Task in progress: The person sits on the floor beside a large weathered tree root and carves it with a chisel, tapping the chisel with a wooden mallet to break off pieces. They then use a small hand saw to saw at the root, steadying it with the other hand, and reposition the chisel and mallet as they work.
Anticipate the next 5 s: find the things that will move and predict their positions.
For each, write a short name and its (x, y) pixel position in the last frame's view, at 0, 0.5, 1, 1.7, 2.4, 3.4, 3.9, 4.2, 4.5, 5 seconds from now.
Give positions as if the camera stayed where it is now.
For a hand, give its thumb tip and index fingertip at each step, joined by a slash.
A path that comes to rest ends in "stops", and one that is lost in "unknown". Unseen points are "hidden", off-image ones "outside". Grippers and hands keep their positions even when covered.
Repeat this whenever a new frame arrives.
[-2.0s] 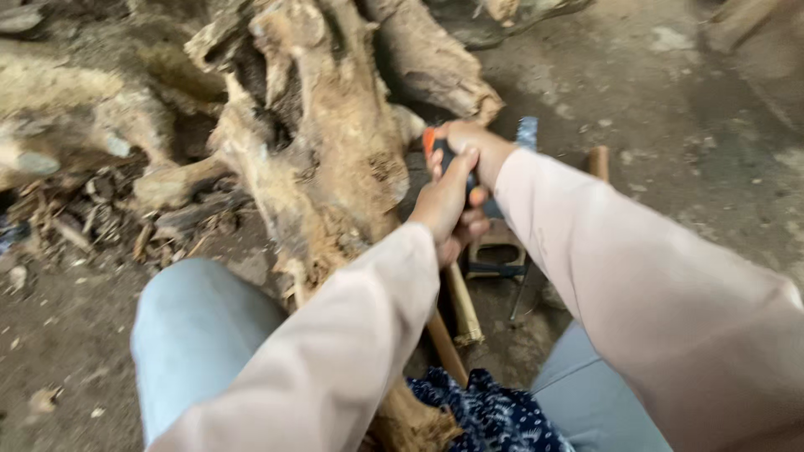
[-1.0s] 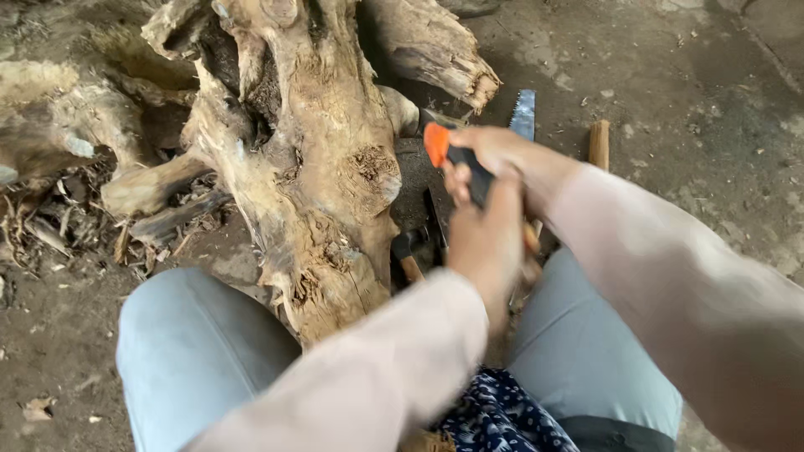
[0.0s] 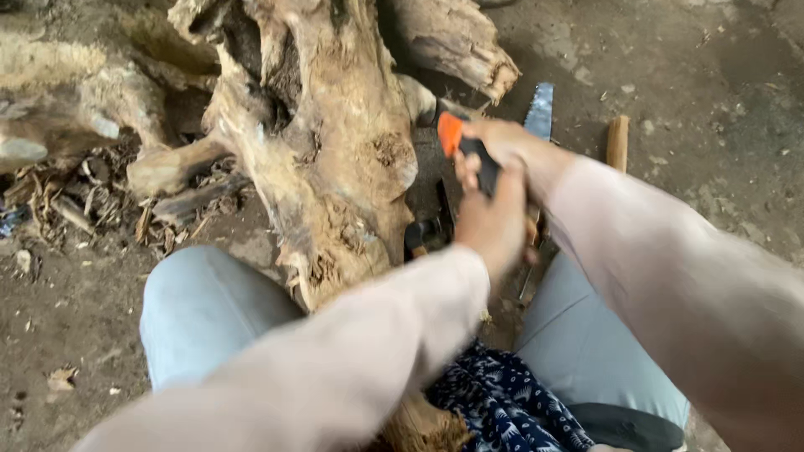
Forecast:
small saw with orange and black handle: (467, 149) (455, 134) (468, 164) (449, 138) (449, 135) (456, 174) (449, 146) (454, 172) (448, 160) (450, 176)
left hand: (513, 158)/(527, 205) (493, 150)/(508, 204) (506, 179)/(520, 239) (475, 158)/(499, 216) (467, 156)/(485, 204) (470, 183)/(490, 242) (462, 170)/(485, 219) (468, 185)/(486, 234) stops
right hand: (462, 129)/(456, 149) (460, 125)/(457, 143) (463, 137)/(457, 154) (452, 133)/(448, 144) (454, 130)/(449, 149) (456, 146)/(452, 174) (452, 136)/(449, 163) (455, 142)/(448, 168) (451, 138)/(445, 166) (455, 152)/(447, 184)

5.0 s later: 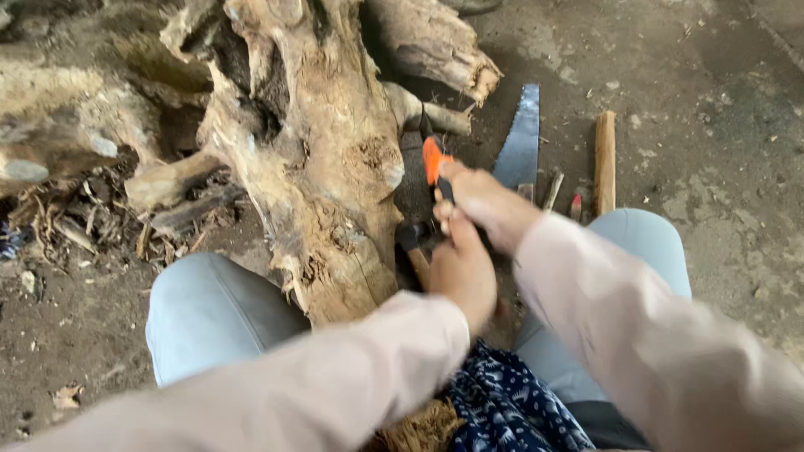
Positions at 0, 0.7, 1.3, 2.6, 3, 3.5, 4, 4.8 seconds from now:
small saw with orange and black handle: (440, 176) (436, 166) (435, 155) (428, 159) (425, 149) (425, 146) (439, 205) (514, 281)
left hand: (452, 180)/(477, 227) (444, 187)/(464, 230) (447, 183)/(477, 229) (442, 202)/(463, 239) (445, 199)/(452, 228) (464, 206)/(450, 223) (392, 117)/(345, 69) (372, 112)/(330, 63)
right hand: (444, 153)/(438, 184) (439, 146)/(432, 177) (435, 149)/(433, 178) (433, 157)/(427, 190) (430, 151)/(423, 183) (426, 146)/(422, 175) (438, 188)/(430, 224) (507, 282)/(503, 312)

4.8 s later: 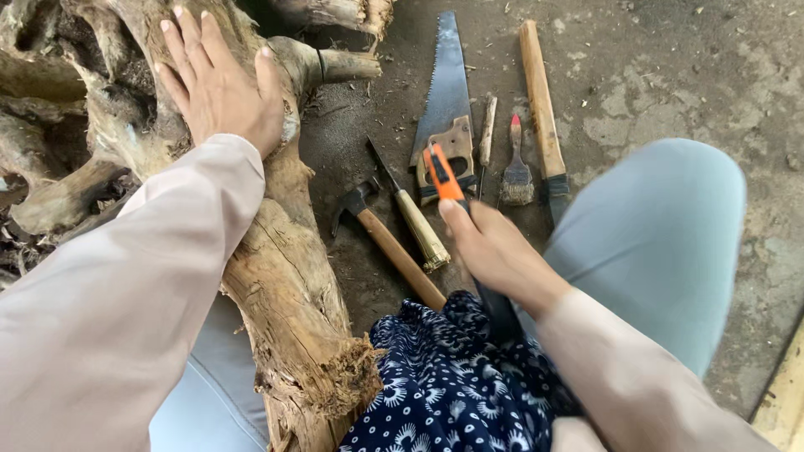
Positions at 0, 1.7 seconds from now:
small saw with orange and black handle: (455, 201) (486, 245)
claw hammer with wooden handle: (389, 246) (436, 90)
right hand: (451, 205)/(457, 238) (424, 66)/(424, 64)

